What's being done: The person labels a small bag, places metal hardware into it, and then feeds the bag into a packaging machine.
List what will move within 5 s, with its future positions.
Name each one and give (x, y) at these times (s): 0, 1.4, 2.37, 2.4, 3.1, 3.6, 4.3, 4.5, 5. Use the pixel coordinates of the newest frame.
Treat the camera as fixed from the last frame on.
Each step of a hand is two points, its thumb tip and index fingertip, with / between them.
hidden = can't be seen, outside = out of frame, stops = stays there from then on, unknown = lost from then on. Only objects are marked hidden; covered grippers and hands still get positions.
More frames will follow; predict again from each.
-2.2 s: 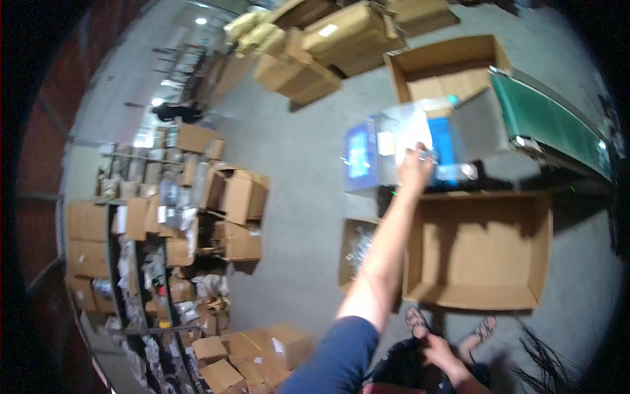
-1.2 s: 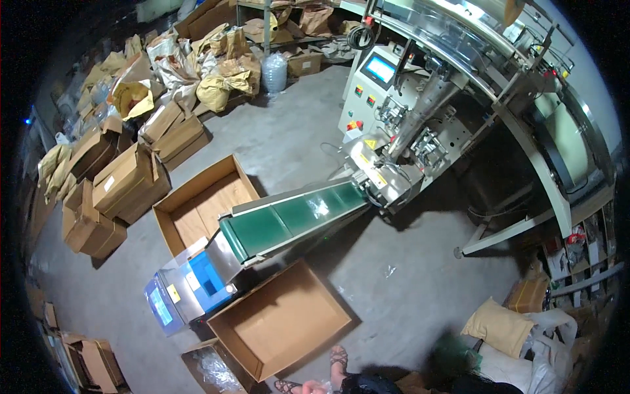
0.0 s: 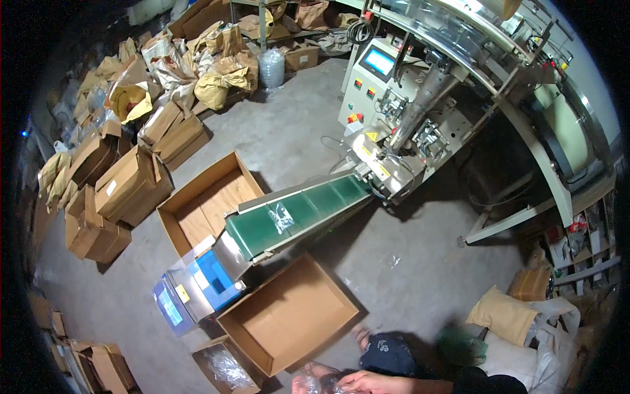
bunch of clear plastic hardware bags: (320, 384) (388, 351) outside outside (466, 369) (498, 254) (473, 292) (449, 321) (417, 385)
left hand: (312, 382)/(310, 378) (376, 343)/(376, 337) outside outside (458, 366)/(464, 359) (474, 266)/(471, 267) (476, 283)/(470, 283) (445, 315)/(443, 313) (410, 385)/(409, 381)
right hand: (344, 388)/(336, 387) (373, 334)/(372, 338) unknown

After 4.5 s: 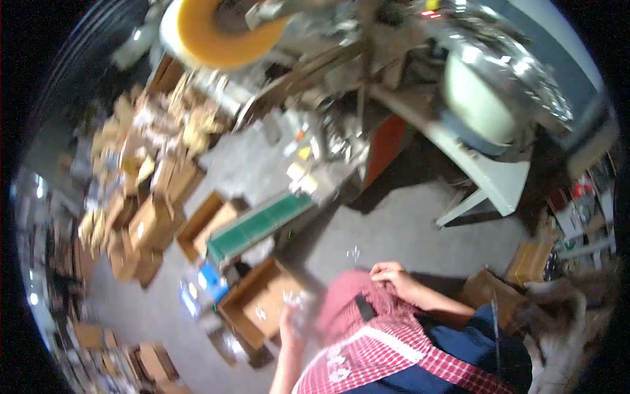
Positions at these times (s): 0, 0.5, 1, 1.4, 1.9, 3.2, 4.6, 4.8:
bunch of clear plastic hardware bags: (298, 310) (283, 351) (295, 347) (306, 329) (361, 309) outside outside hidden
left hand: (286, 304)/(297, 304) (273, 348)/(279, 347) (287, 348)/(291, 342) (306, 330)/(301, 326) (358, 310)/(355, 312) outside outside unknown
right hand: (374, 278)/(374, 279) (339, 300)/(339, 298) (329, 311)/(329, 307) (334, 288)/(333, 285) (318, 279)/(316, 277) (293, 338)/(296, 335) unknown

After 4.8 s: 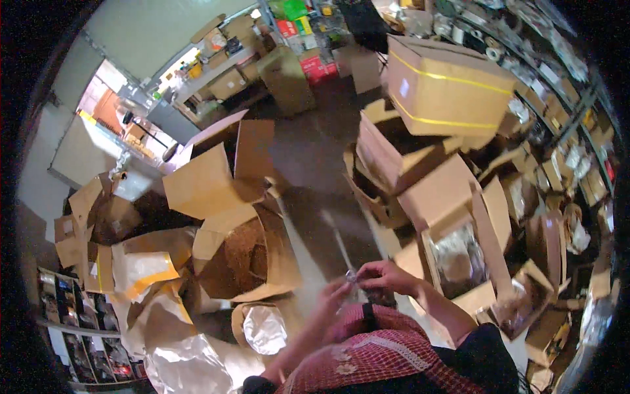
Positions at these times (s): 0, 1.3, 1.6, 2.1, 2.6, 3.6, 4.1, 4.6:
bunch of clear plastic hardware bags: (349, 286) (280, 91) (322, 50) (383, 24) (398, 19) (388, 4) outside outside
small clear plastic hardware bag: hidden (303, 63) (375, 55) (428, 70) (433, 41) (398, 6) outside outside
left hand: (348, 286)/(351, 286) (278, 85)/(283, 88) (322, 44)/(327, 48) (385, 20)/(386, 23) (398, 15)/(400, 18) (387, 0)/(388, 3) outside outside
right hand: (362, 284)/(357, 278) (308, 62)/(306, 62) (376, 55)/(375, 55) (430, 68)/(429, 68) (435, 40)/(434, 41) (399, 5)/(398, 6) outside outside

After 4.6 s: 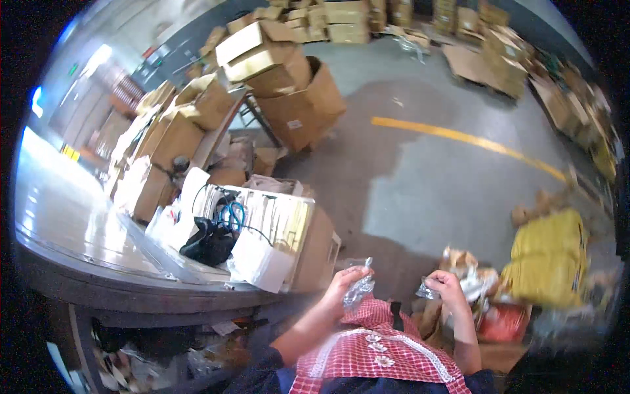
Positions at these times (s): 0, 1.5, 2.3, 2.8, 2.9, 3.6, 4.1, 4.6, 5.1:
bunch of clear plastic hardware bags: (357, 288) (292, 183) (281, 234) stops
small clear plastic hardware bag: (427, 290) (297, 176) hidden hidden hidden hidden hidden hidden hidden
white sheet of small stickers: hidden hidden (289, 205) (251, 167) (253, 167) (278, 170) (293, 181) (287, 187) (286, 190)
left hand: (365, 270)/(371, 272) (285, 184)/(284, 188) (278, 218)/(270, 247) (278, 211)/(267, 222) (275, 195)/(265, 210) (285, 172)/(280, 175) (292, 190)/(285, 194) (285, 184)/(275, 214) (281, 193)/(273, 217)
right hand: (427, 283)/(426, 282) (293, 179)/(292, 183) (279, 197)/(279, 198) (240, 158)/(239, 162) (238, 156)/(234, 163) (276, 162)/(259, 166) (284, 175)/(278, 187) (260, 196)/(266, 207) (250, 197)/(256, 208)

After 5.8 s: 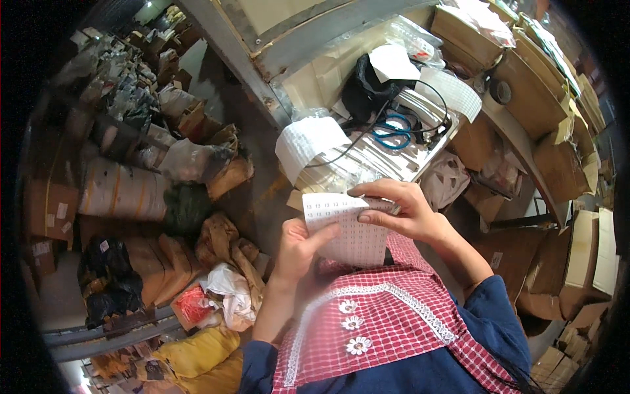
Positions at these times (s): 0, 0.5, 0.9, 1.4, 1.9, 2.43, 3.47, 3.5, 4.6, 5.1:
small clear plastic hardware bag: hidden hidden hidden (406, 179) (380, 176) (406, 171) (374, 204) (374, 204) (366, 185) (380, 184)
white sheet of small stickers: (346, 227) (335, 239) (336, 237) (320, 243) (319, 237) (321, 234) (339, 229) (340, 229) (337, 240) (330, 237)
left hand: (336, 229)/(340, 213) (325, 226)/(330, 218) (329, 231)/(331, 224) (310, 239)/(312, 233) (308, 236)/(309, 230) (309, 233)/(313, 229) (332, 233)/(336, 232) (332, 233)/(336, 234) (329, 237)/(336, 237) (322, 238)/(327, 238)
right hand: (364, 217)/(356, 191) (350, 224)/(349, 206) (360, 221)/(358, 208) (401, 175)/(403, 167) (383, 181)/(380, 145) (402, 173)/(406, 141) (374, 203)/(373, 194) (366, 215)/(364, 205) (362, 188)/(360, 167) (385, 191)/(375, 157)

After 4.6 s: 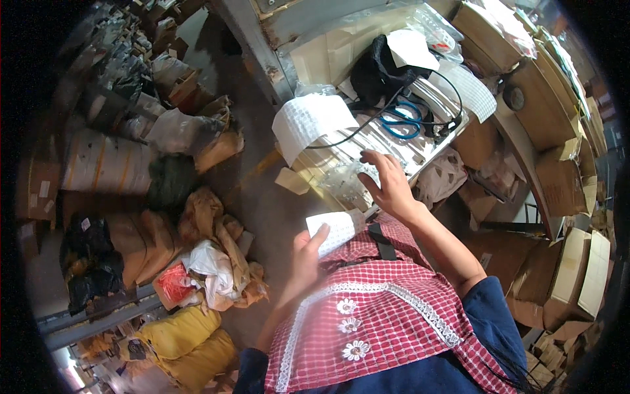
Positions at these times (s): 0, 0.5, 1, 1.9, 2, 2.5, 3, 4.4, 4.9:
small clear plastic hardware bag: (370, 174) (384, 174) (407, 179) (403, 199) (402, 199) (403, 200) (384, 208) (401, 123) (406, 124)
white sheet of small stickers: (334, 230) (326, 227) (332, 221) (369, 224) (370, 227) (362, 227) (370, 231) (354, 220) (366, 217)
left hand: (325, 227)/(333, 227) (317, 228)/(323, 228) (323, 224)/(329, 224) (359, 225)/(362, 217) (364, 230)/(366, 218) (353, 230)/(355, 218) (359, 235)/(366, 213) (341, 215)/(346, 205) (353, 212)/(356, 199)
right hand: (366, 177)/(366, 154) (388, 182)/(383, 145) (404, 179)/(415, 153) (397, 204)/(402, 166) (392, 209)/(398, 166) (401, 210)/(396, 187) (392, 211)/(391, 202) (386, 150)/(384, 145) (376, 192)/(375, 183)

